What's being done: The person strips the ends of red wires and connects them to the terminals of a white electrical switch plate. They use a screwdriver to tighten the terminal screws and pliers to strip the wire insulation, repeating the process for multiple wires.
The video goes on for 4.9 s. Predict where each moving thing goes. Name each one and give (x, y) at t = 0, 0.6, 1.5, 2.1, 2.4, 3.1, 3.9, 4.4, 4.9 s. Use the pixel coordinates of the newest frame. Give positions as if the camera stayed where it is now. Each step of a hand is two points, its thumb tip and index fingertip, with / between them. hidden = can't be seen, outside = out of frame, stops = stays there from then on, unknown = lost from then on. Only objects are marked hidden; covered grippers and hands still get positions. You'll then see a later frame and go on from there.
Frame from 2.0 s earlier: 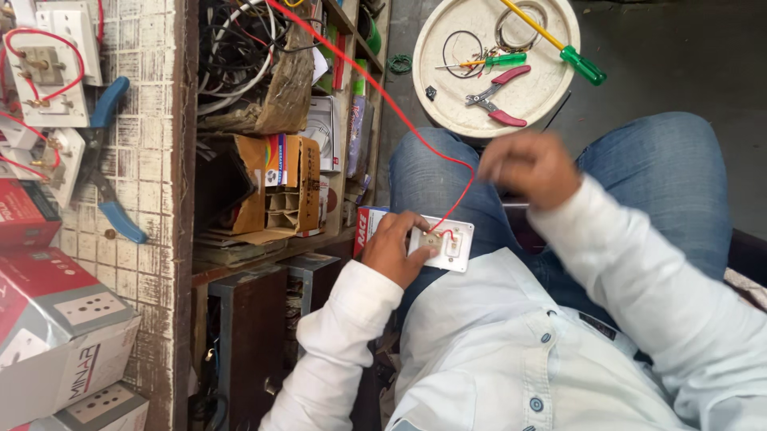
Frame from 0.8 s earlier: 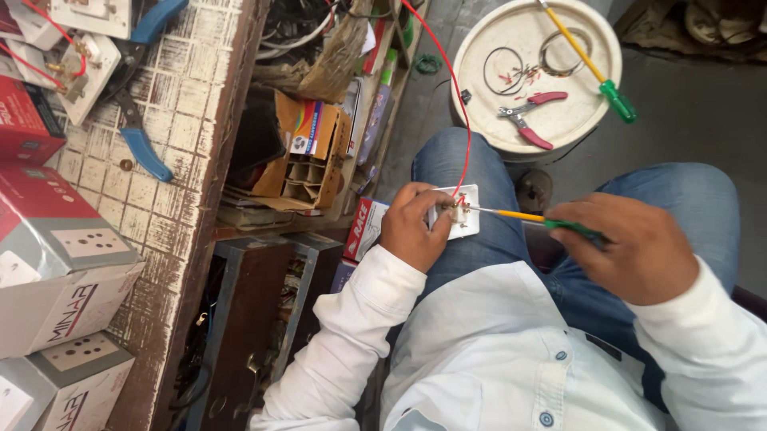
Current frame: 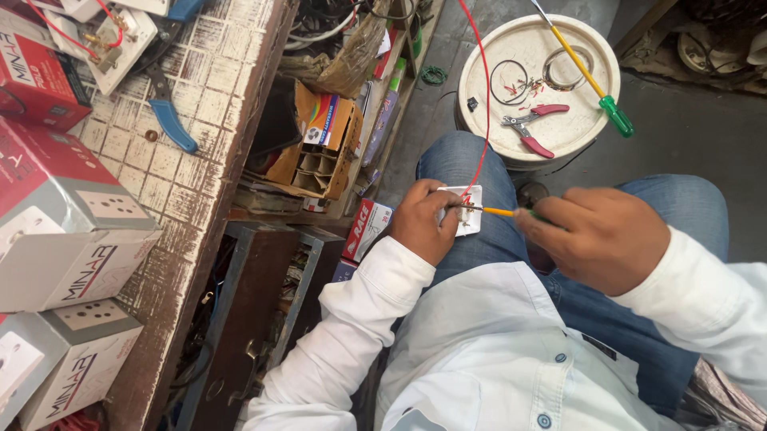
white switch plate: (461, 211) (461, 213) (461, 216) (461, 216) (461, 216) (471, 212) (458, 206) (475, 227) (480, 237)
long red wire: (487, 141) (482, 140) (474, 144) (471, 144) (471, 144) (457, 138) (519, 149) (502, 191) (475, 195)
small green-handled screwdriver: (515, 214) (527, 221) (521, 207) (519, 211) (520, 211) (552, 133) (566, 105) stops
left hand: (456, 212)/(457, 201) (450, 216)/(460, 197) (450, 216)/(464, 203) (453, 218)/(464, 204) (451, 217)/(464, 205) (457, 213)/(447, 185) (443, 199)/(446, 181) (475, 252)/(478, 220) (482, 250)/(472, 223)
right hand: (547, 245)/(521, 218) (523, 233)/(523, 218) (549, 229)/(524, 216) (528, 227)/(531, 209) (522, 231)/(524, 206) (550, 136)/(556, 127) (576, 133)/(557, 128) (497, 194)/(487, 199) (485, 197)/(477, 184)

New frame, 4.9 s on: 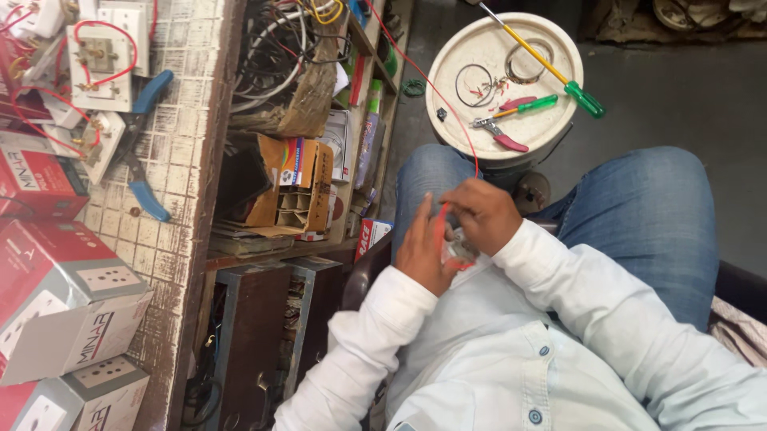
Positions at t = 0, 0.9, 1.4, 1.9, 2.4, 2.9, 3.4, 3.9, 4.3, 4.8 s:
white switch plate: (457, 249) (449, 253) (453, 249) (443, 275) (437, 258) (454, 251) (453, 252) (456, 250) (450, 248) (445, 245)
long red wire: (446, 210) (464, 197) (450, 202) (458, 206) (481, 222) (472, 227) (482, 220) (488, 209) (497, 219) (492, 217)
small green-handled screwdriver: (520, 108) (520, 108) (520, 108) (520, 108) (520, 108) (520, 108) (520, 108) (520, 108) (514, 112) (532, 86)
left hand: (460, 261)/(446, 238) (436, 238)/(441, 222) (437, 230)/(417, 226) (426, 265)/(423, 261) (416, 264)/(418, 262) (446, 254)/(439, 246) (434, 250)/(432, 246) (439, 249)/(434, 250) (436, 248)/(433, 244) (433, 244)/(428, 243)
right hand: (456, 210)/(446, 199) (475, 209)/(468, 196) (474, 214)/(463, 202) (468, 258)/(461, 215) (492, 221)/(485, 217) (477, 228)/(481, 229) (491, 218)/(480, 218) (497, 196)/(491, 194) (518, 157)/(511, 108) (534, 107)/(535, 92)

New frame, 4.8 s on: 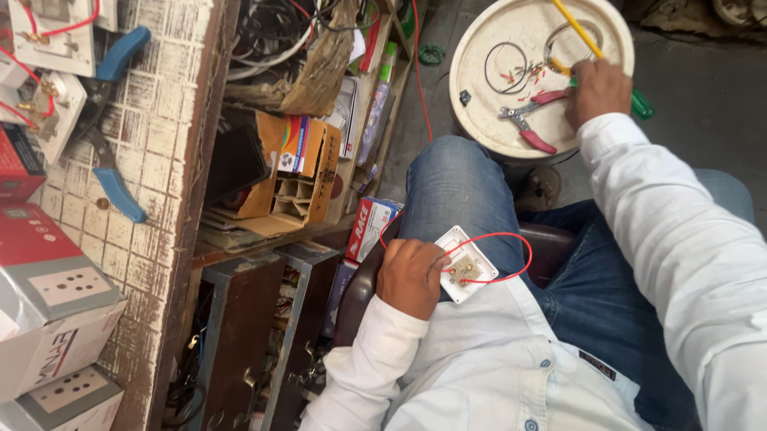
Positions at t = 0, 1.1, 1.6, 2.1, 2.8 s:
long red wire: (518, 236) (505, 224) (505, 234) (480, 232) (456, 248)
pink-handled wire stripper pliers: (529, 117) (514, 290) (483, 304) (514, 302) (500, 286)
left hand: (447, 258)/(442, 256) (430, 260)/(419, 235) (440, 276)/(448, 257) (442, 272)/(460, 267) (467, 286)/(467, 276)
right hand: (565, 98)/(569, 81) (528, 327)/(496, 261) (507, 348)/(468, 287) (529, 344)/(498, 279) (521, 306)/(496, 262)

